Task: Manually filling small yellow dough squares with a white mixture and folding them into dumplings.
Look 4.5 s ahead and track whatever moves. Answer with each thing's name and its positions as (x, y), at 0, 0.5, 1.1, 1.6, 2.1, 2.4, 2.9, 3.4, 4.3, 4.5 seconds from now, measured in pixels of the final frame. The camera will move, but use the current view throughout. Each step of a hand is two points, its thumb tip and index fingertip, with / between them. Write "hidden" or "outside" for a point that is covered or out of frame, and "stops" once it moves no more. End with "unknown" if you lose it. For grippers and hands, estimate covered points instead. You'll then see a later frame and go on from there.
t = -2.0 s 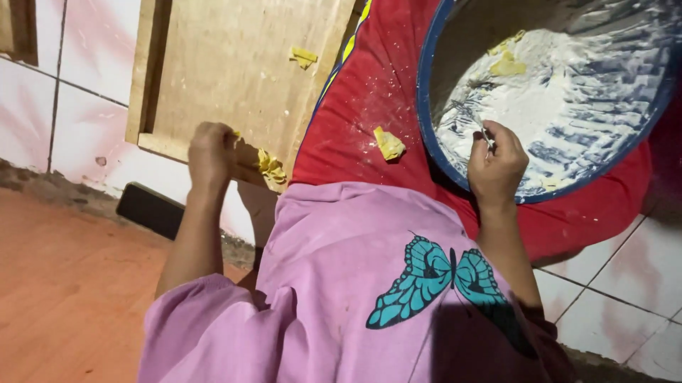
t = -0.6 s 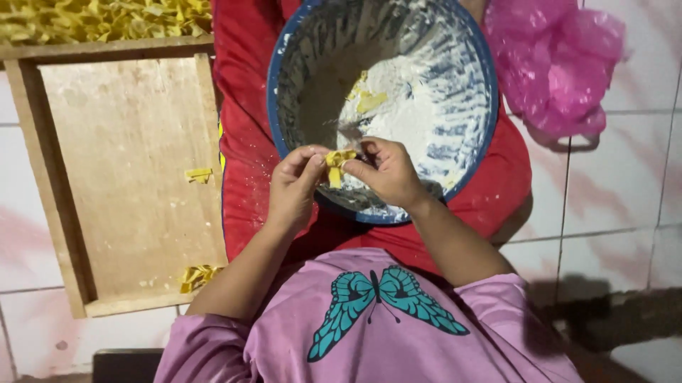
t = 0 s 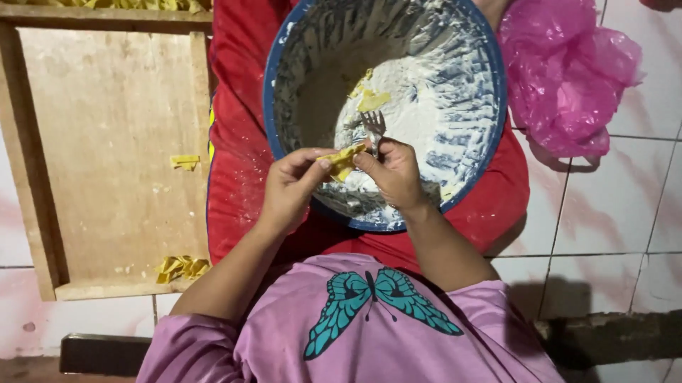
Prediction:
metal fork: (375, 138) (362, 152) (373, 141) (351, 184) (391, 138) (376, 139) (376, 139) (363, 138) (372, 132) (371, 131)
crumpled yellow dough square: (343, 162) (334, 161) (331, 170) (314, 165) (367, 144) (356, 143) (354, 147) (358, 142) (357, 149) (361, 143)
left hand: (333, 160)/(336, 154) (335, 168)/(330, 171) (322, 161)/(321, 166) (323, 164)/(327, 150) (368, 142)/(377, 130) (347, 139)/(349, 134) (344, 139)/(348, 140) (349, 141)/(353, 140) (343, 138)/(356, 137) (353, 140)/(364, 133)
right hand: (353, 155)/(353, 152) (342, 169)/(345, 158) (345, 164)/(352, 158) (325, 181)/(330, 170) (371, 152)/(370, 148) (358, 154)/(362, 145) (357, 151)/(359, 150) (360, 150)/(360, 151) (356, 152)/(359, 150) (364, 143)/(357, 144)

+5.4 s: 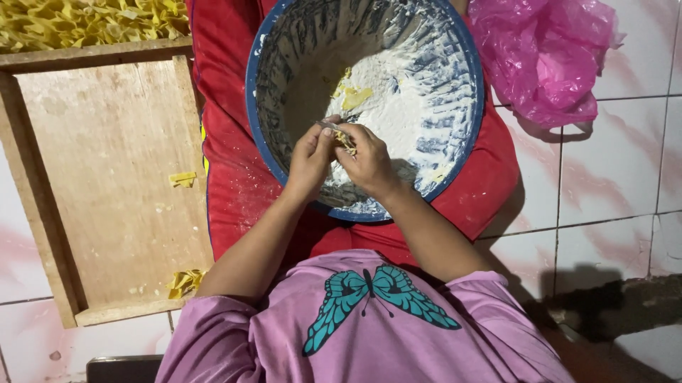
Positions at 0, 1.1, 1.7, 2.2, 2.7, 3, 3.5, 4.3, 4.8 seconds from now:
metal fork: (337, 130) (339, 130) (349, 126) (351, 126) (346, 131) (346, 149) (345, 149) (349, 145) (377, 135)
crumpled yellow dough square: (343, 140) (345, 141) (347, 138) (346, 139) (344, 138) (342, 129) (347, 155) (342, 131) (354, 130)
left hand: (325, 130)/(336, 119) (340, 136)/(347, 138) (339, 138)/(346, 122) (335, 140)/(340, 117) (321, 124)/(334, 115) (334, 127)/(342, 111) (340, 132)/(350, 134) (334, 135)/(341, 120) (356, 161)/(359, 132)
right hand: (336, 146)/(337, 131) (345, 144)/(342, 134) (347, 146)/(347, 139) (348, 136)/(352, 138) (338, 138)/(348, 141) (347, 149)/(335, 139) (348, 147)/(338, 137) (355, 144)/(342, 131) (363, 122)/(351, 119)

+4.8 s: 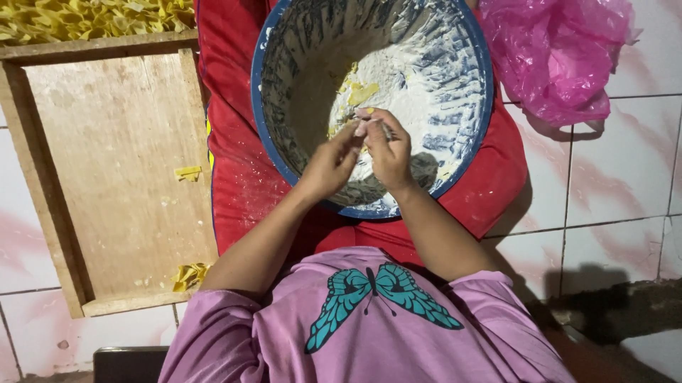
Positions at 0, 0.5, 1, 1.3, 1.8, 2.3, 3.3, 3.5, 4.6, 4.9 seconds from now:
metal fork: (384, 130) (390, 134) (375, 126) (373, 122) (374, 122) (375, 121) (379, 105) (382, 113) (383, 135) (352, 134)
crumpled yellow dough square: (360, 126) (342, 128) stops
red plastic bag: hidden hidden hidden hidden (543, 184) (560, 173) (561, 188) (553, 190) (544, 198) (529, 207)
stack of yellow dough squares: hidden hidden hidden hidden hidden hidden hidden hidden (496, 232) (524, 213)
left hand: (362, 156)/(366, 127) (372, 168)/(371, 170) (369, 156)/(368, 158) (367, 150)/(366, 152) (367, 152)/(366, 151) (366, 151)/(367, 151) (364, 145)/(367, 144) (366, 150)/(368, 143) (364, 172)/(369, 172) (356, 152)/(360, 159)
right hand: (370, 116)/(358, 113) (366, 142)/(388, 105) (506, 190)/(511, 182) (506, 200)/(505, 201) (565, 189)/(599, 191) (512, 212)/(533, 183) (482, 176)/(500, 172) (480, 178)/(498, 174) (487, 211)/(492, 197) (526, 214)/(541, 195)

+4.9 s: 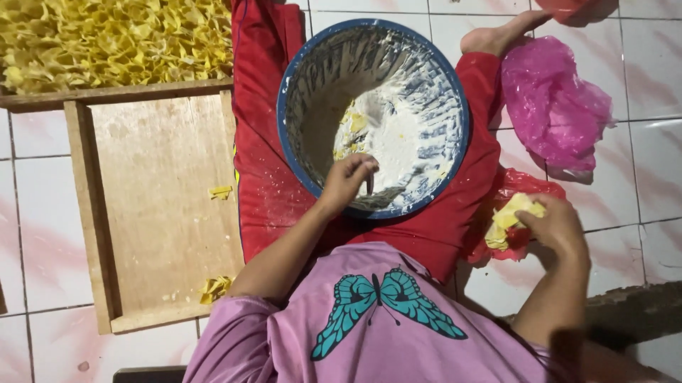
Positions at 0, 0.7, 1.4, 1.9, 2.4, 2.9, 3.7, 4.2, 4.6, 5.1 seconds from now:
metal fork: (370, 149) (211, 206) (300, 189) (385, 164) (410, 164) (369, 176) (370, 170) (372, 167) (350, 172) (358, 179)
stack of yellow dough squares: (516, 213) (267, 217) (289, 198) stops
yellow dough square: hidden hidden hidden hidden (276, 196) (292, 195) (278, 190) (292, 177) (328, 173) (339, 179)
left hand: (374, 163)/(377, 169) (231, 225)/(237, 222) (304, 223)/(308, 218) (299, 210)/(294, 209) (274, 201)/(265, 204) (292, 195)/(292, 194) (282, 192)/(274, 198) (293, 184)/(285, 186) (331, 186)/(325, 188) (336, 186)/(327, 164)
right hand: (518, 213)/(528, 197) (283, 217)/(270, 186) (295, 205)/(296, 196) (393, 168)/(387, 167) (406, 163)/(407, 168) (374, 169)/(374, 174) (369, 164)/(368, 167) (374, 171)/(372, 167) (348, 176)/(349, 174) (345, 182)/(355, 171)

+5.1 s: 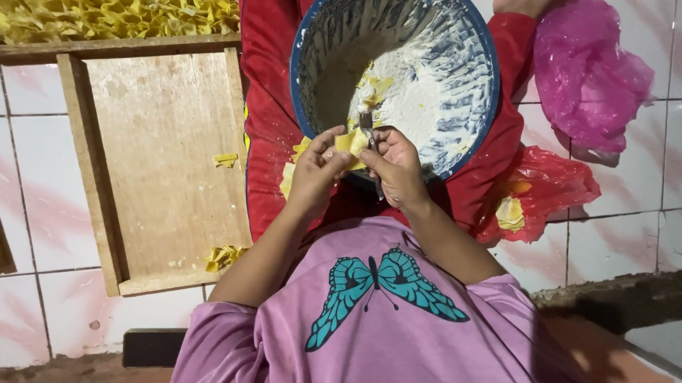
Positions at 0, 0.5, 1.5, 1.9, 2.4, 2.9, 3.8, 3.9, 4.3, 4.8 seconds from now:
metal fork: (372, 147) (370, 145) (357, 155) (375, 175) (352, 178) (361, 170) (380, 159) (379, 165) (370, 163) (358, 157)
yellow dough square: (352, 146) (343, 151) (327, 146) (333, 157) (334, 158) (339, 165) (345, 169) (345, 170) (340, 168) (338, 176)
left hand: (348, 153)/(339, 129) (339, 150)/(337, 142) (304, 143)/(319, 141) (316, 148)/(331, 139) (325, 161)/(340, 166) (337, 165)/(345, 157) (341, 171)/(339, 156) (344, 172)/(340, 158) (343, 171)/(338, 155) (335, 180)/(344, 166)
right hand: (358, 150)/(369, 138) (354, 154)/(365, 141) (369, 162)/(365, 154) (358, 165)/(356, 155) (339, 176)/(336, 163) (344, 166)/(341, 161) (353, 178)/(360, 163) (349, 177)/(353, 164) (354, 169)/(352, 163) (350, 170)/(350, 160)

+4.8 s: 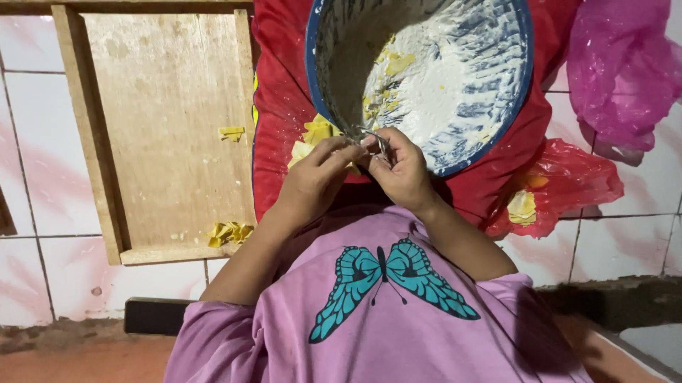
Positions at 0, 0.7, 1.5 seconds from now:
metal fork: (375, 143) (392, 119) (390, 127)
yellow dough square: (353, 162) (200, 175) (226, 224)
left hand: (348, 165)/(360, 152) (199, 173)/(195, 180) (213, 212)/(205, 207)
right hand: (365, 155)/(366, 144) (390, 126)/(389, 114) (388, 130)/(386, 122)

